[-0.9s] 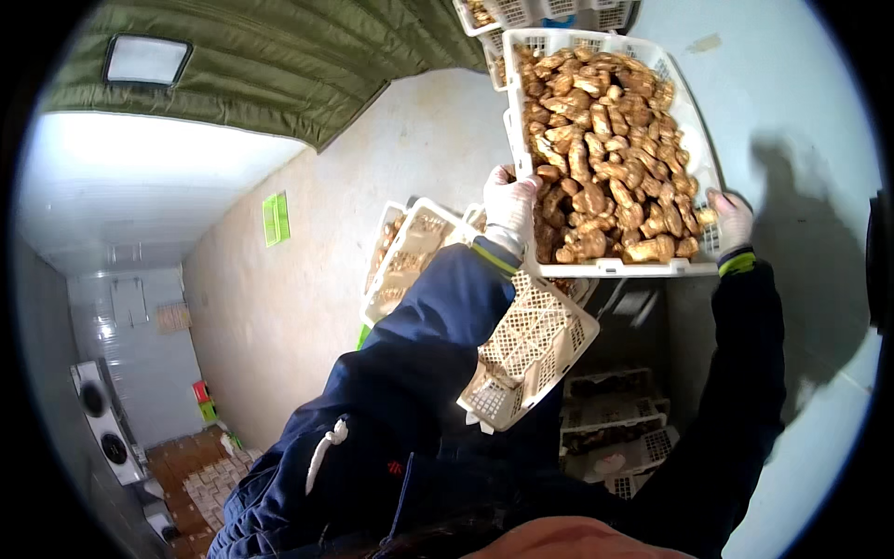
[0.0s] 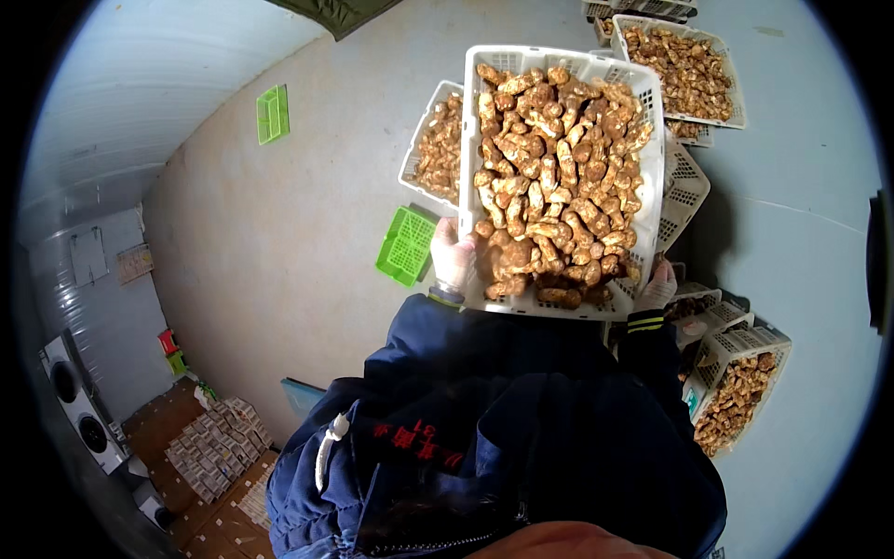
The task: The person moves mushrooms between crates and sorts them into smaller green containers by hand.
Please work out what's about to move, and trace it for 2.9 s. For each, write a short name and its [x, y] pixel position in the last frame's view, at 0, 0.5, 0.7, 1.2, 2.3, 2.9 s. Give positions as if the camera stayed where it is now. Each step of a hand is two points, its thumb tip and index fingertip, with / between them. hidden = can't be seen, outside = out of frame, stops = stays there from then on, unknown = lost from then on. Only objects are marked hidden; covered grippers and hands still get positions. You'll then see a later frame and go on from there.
right hand: [663, 260]/[653, 254] [643, 219]/[656, 202] [543, 184]/[559, 151] [581, 186]/[575, 152] [576, 144]/[577, 128] [563, 171]/[558, 135]

